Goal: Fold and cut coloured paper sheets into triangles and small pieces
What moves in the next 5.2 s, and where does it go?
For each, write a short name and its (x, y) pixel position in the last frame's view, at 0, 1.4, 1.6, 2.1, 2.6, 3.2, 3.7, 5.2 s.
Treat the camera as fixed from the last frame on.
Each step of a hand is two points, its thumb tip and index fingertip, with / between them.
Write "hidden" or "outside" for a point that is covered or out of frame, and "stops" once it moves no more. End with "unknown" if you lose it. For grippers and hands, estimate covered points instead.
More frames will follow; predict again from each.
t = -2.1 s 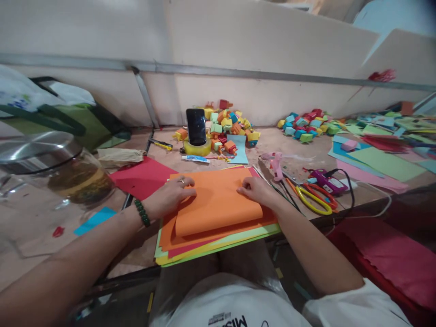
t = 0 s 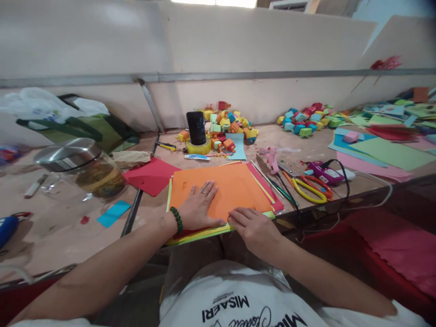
left hand: (225, 221)/(217, 188) (212, 262)/(211, 221) (205, 256)/(203, 221) (196, 254)/(196, 226) (196, 254)/(192, 231) (185, 254)/(189, 233) (198, 223)/(201, 206) (192, 174)/(189, 176)
right hand: (237, 226)/(228, 220) (238, 227)/(224, 221) (244, 225)/(231, 219) (263, 220)/(246, 218) (204, 240)/(196, 230) (261, 222)/(251, 216) (248, 219)/(243, 212) (239, 180)/(244, 164)

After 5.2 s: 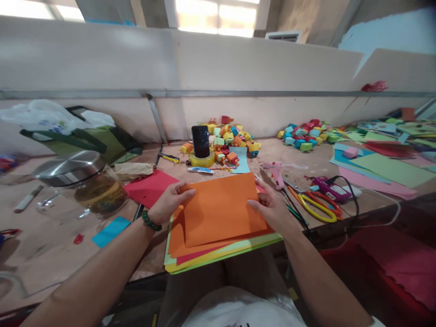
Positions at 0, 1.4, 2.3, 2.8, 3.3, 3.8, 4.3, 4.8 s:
orange paper sheet: (222, 210) (225, 201) (219, 209) (216, 173) (218, 189) (224, 196) stops
left hand: (199, 191)/(195, 192) (189, 185)/(184, 187) (198, 199)/(195, 186) (178, 161)/(167, 169) (184, 168)/(166, 177) (184, 177)/(178, 179) stops
right hand: (247, 197)/(251, 179) (251, 194)/(256, 179) (239, 196)/(245, 178) (247, 165)/(243, 160) (251, 168)/(247, 166) (255, 172)/(252, 170) (259, 173)/(258, 175) (261, 175)/(259, 176)

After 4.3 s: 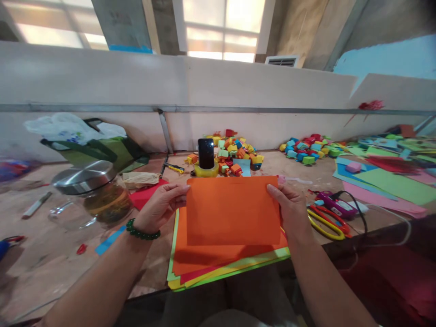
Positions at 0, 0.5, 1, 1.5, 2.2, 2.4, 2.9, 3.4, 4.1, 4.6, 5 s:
orange paper sheet: (232, 211) (231, 212) (222, 221) (225, 222) (228, 221) (229, 222) (231, 223) (228, 224) (223, 221) (225, 223) (224, 226)
left hand: (194, 188)/(187, 191) (192, 190)/(186, 192) (196, 202)/(194, 205) (237, 220)/(241, 210) (238, 249)/(243, 211) (238, 251)/(243, 212) (237, 249)/(242, 210) (243, 255)/(248, 218) (219, 296)/(218, 252) (208, 287)/(201, 249) (194, 266)/(190, 243)
right hand: (266, 187)/(264, 188) (267, 189)/(266, 190) (246, 203)/(252, 208) (245, 205)/(248, 207) (246, 248)/(236, 253) (253, 251)/(244, 256) (271, 248)/(257, 249) (262, 250)/(253, 258) (230, 263)/(225, 259) (271, 256)/(264, 259) (293, 234)/(284, 228)

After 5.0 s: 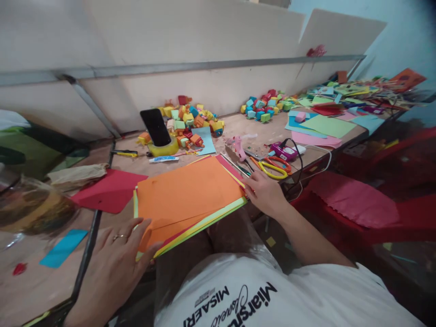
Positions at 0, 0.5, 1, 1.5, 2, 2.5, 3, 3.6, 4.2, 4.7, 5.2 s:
orange paper sheet: (185, 198) (187, 192) (187, 198) (188, 205) (190, 204) (189, 205) (188, 199) (187, 191) (190, 194) stops
green utility knife: (245, 172) (245, 172) (250, 173) (254, 182) (249, 184) (247, 184) (244, 180) (238, 176) (244, 191) (247, 196) (245, 198)
left hand: (157, 241)/(152, 223) (201, 199)/(193, 177) (198, 188)/(187, 180) (195, 181)/(190, 176) (199, 184)/(191, 181) (203, 193)/(193, 185) (190, 179)/(184, 175) (187, 171)/(183, 168) (189, 175)/(189, 164) unknown
right hand: (247, 186)/(242, 184) (260, 177)/(259, 179) (261, 178)/(262, 180) (270, 191)/(264, 188) (254, 190)/(255, 189) (252, 189)/(254, 188) (249, 184)/(250, 184) (242, 181)/(243, 180) (245, 195)/(244, 193) (248, 198)/(247, 198) (248, 201)/(246, 200)

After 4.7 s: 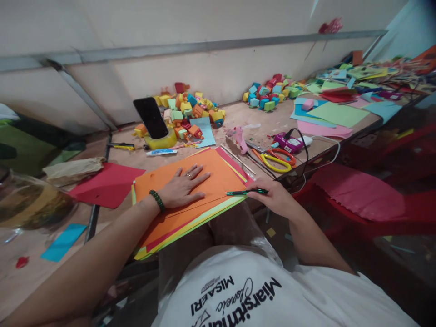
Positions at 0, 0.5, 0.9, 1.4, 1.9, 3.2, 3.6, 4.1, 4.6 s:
orange paper sheet: (190, 187) (191, 187) (191, 187) (191, 188) (189, 189) hidden (183, 192) (183, 190) (180, 191)
green utility knife: (247, 192) (244, 195) (241, 199) (230, 206) (219, 215) (160, 243) (140, 269) (237, 170) (240, 166)
right hand: (249, 193)/(247, 193) (249, 196)/(247, 195) (246, 198)/(243, 197) (235, 204)/(233, 204) (227, 209)/(224, 208) (197, 222)/(197, 223) (188, 239)/(185, 237) (251, 172)/(248, 171) (212, 194)/(213, 187)

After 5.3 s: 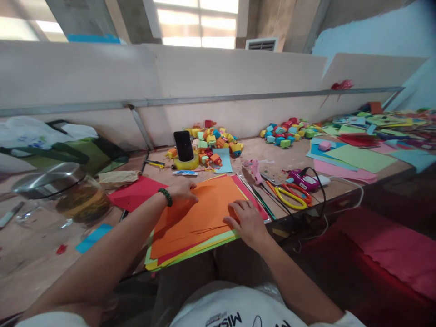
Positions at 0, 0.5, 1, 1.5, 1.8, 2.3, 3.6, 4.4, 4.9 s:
orange paper sheet: (198, 209) (188, 195) (174, 195) (157, 196) stops
orange paper sheet: (194, 238) (194, 238) (194, 238) (206, 204) (205, 199) (203, 200) (203, 195) (202, 198) (203, 203)
red paper sheet: (251, 198) (251, 198) (251, 198) (251, 198) (251, 198) (229, 216) (228, 198) (233, 197) hidden
yellow paper sheet: (196, 252) (196, 252) (196, 252) (196, 252) (196, 252) (196, 252) (217, 225) (217, 222) hidden
left hand: (198, 199)/(191, 196) (184, 187)/(178, 187) unknown
right hand: (226, 215)/(227, 208) (245, 214)/(247, 202) (245, 214)/(249, 206) (253, 199)/(250, 199) (253, 205)/(254, 205) (246, 221)/(241, 215) (234, 222)/(231, 223) (231, 214)/(226, 217) unknown

